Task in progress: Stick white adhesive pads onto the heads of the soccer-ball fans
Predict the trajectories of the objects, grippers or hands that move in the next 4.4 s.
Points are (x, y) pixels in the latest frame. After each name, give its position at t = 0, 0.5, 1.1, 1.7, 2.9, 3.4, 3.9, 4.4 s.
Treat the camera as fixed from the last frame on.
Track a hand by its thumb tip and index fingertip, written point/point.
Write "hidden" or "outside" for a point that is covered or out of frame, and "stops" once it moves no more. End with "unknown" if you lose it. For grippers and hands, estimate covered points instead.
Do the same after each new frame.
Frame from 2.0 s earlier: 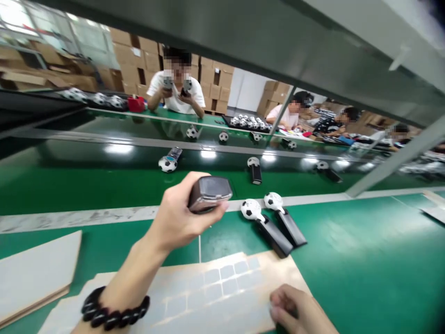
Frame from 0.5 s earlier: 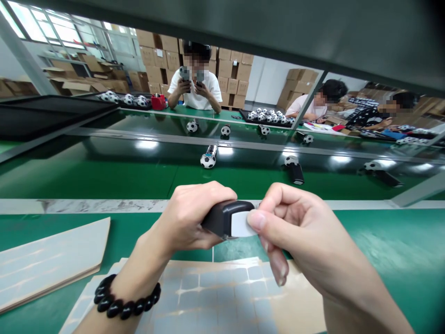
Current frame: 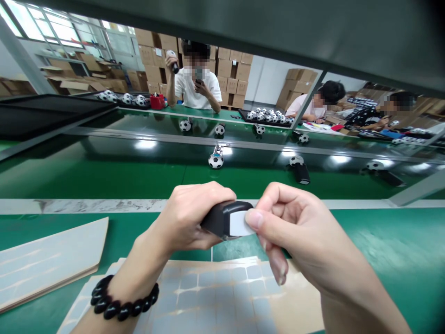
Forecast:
soccer-ball fan with black handle: (224, 218) (223, 219) (222, 220) (212, 214) (256, 173) stops
soccer-ball fan with black handle: (217, 156) (217, 156) (217, 156) (217, 156) (200, 172) (227, 198) (237, 224) (226, 220)
white adhesive pad: (241, 224) (241, 225) (239, 224) (217, 217) (257, 187) stops
white adhesive pad: hidden hidden hidden hidden hidden hidden (299, 258) (245, 224)
left hand: (234, 219)/(234, 209) (233, 222)/(235, 210) (231, 220)/(234, 209) (229, 230)/(223, 171) (219, 160)/(216, 170) (242, 183)/(231, 183) (258, 235)/(246, 212) (245, 223)/(237, 207)
right hand: (236, 234)/(262, 230) (238, 230)/(263, 230) (240, 214)/(255, 228) (225, 201)/(198, 206) (257, 247)/(249, 231) (271, 275)/(276, 280) (299, 241)/(304, 255) (246, 209)/(262, 224)

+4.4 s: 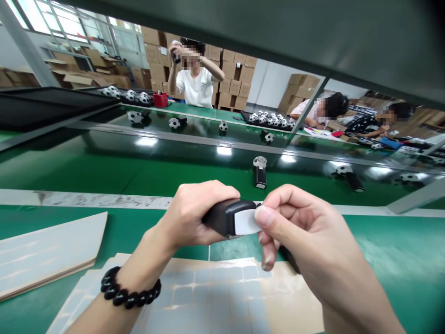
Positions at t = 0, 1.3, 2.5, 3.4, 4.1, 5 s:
soccer-ball fan with black handle: (228, 217) (226, 216) (215, 215) (210, 228) (216, 221) (287, 165)
soccer-ball fan with black handle: (291, 235) (291, 235) (291, 235) (291, 235) (291, 235) (255, 219)
white adhesive pad: (247, 222) (244, 221) (223, 219) (215, 240) (222, 227) (248, 181)
left hand: (246, 222)/(239, 205) (245, 221)/(238, 205) (238, 227)/(229, 199) (225, 229)/(228, 209) (232, 233)/(236, 190) (241, 219)/(251, 212)
right hand: (248, 207)/(264, 223) (245, 204)/(259, 223) (263, 187)/(245, 209) (228, 215)/(213, 220) (200, 242)/(204, 211) (288, 238)/(272, 234)

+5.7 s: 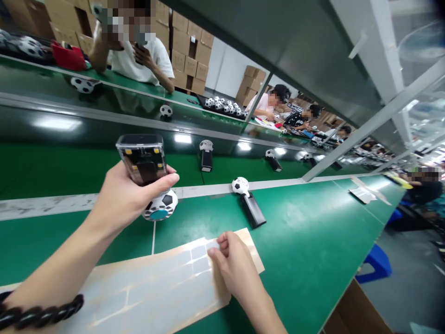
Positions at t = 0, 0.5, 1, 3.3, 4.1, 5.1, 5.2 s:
soccer-ball fan with black handle: (148, 172) (158, 174) hidden (166, 176) (214, 161) stops
soccer-ball fan with black handle: (250, 202) (250, 202) (250, 202) (250, 202) (215, 223) (155, 181) (159, 181)
white adhesive pad: hidden hidden (194, 186) (166, 177) hidden (216, 174) (216, 174)
backing sheet of white adhesive pads: (143, 292) (175, 268) (115, 311) stops
left hand: (179, 176)/(170, 176) (183, 186)/(175, 175) unknown
right hand: (211, 246)/(216, 245) (217, 244)/(227, 252) (200, 178)/(213, 188) (139, 188)/(152, 166) (228, 215)/(223, 215) (212, 265)/(208, 273) (212, 260)/(214, 273)

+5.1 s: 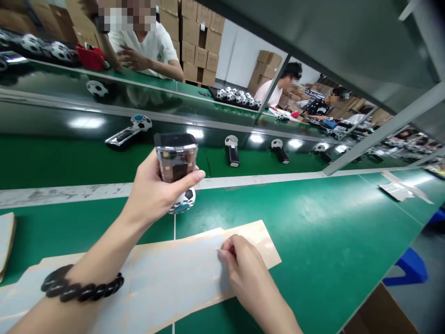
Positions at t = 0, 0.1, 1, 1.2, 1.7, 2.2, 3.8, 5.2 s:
soccer-ball fan with black handle: (177, 169) (180, 169) (178, 187) (177, 187) (178, 186) (179, 186) (196, 176) (270, 145)
soccer-ball fan with black handle: (129, 133) (129, 133) (129, 133) (129, 133) (129, 133) (129, 133) (129, 133) (143, 149)
white adhesive pad: hidden (222, 256) (198, 189) (196, 188) (194, 187) (194, 187) (216, 172) (272, 157)
left hand: (206, 172)/(192, 166) (208, 176)/(194, 168) (190, 191)/(194, 178) (187, 190)/(194, 177) (188, 190)/(194, 176) (188, 188)/(193, 177) (180, 200)/(191, 165) (176, 147)/(163, 145)
right hand: (229, 252)/(226, 259) (230, 248)/(232, 260) (200, 183)/(216, 188) (201, 177)/(214, 187) (199, 178)/(212, 189) (199, 176)/(212, 189) (201, 179)/(205, 169) (216, 241)/(217, 240)

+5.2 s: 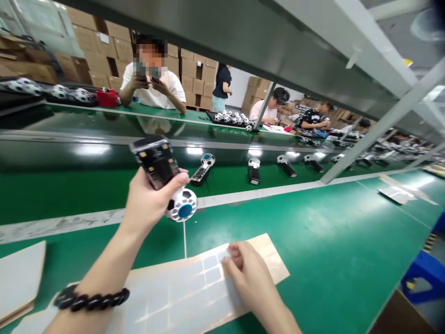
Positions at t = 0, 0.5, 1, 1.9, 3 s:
soccer-ball fan with black handle: (165, 178) (165, 181) (164, 184) (176, 200) (172, 201)
white adhesive pad: hidden hidden (224, 228) (197, 201) (193, 203)

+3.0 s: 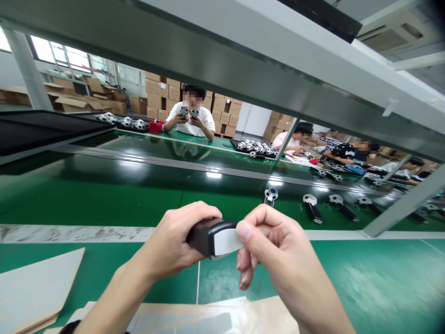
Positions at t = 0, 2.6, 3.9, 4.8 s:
soccer-ball fan with black handle: (210, 237) (202, 229) (209, 234) (209, 232)
white adhesive pad: (227, 241) (248, 203) (225, 239) (226, 235)
right hand: (237, 218)/(242, 240) (253, 210)/(248, 212) (227, 223)/(229, 240) (226, 219)/(229, 237)

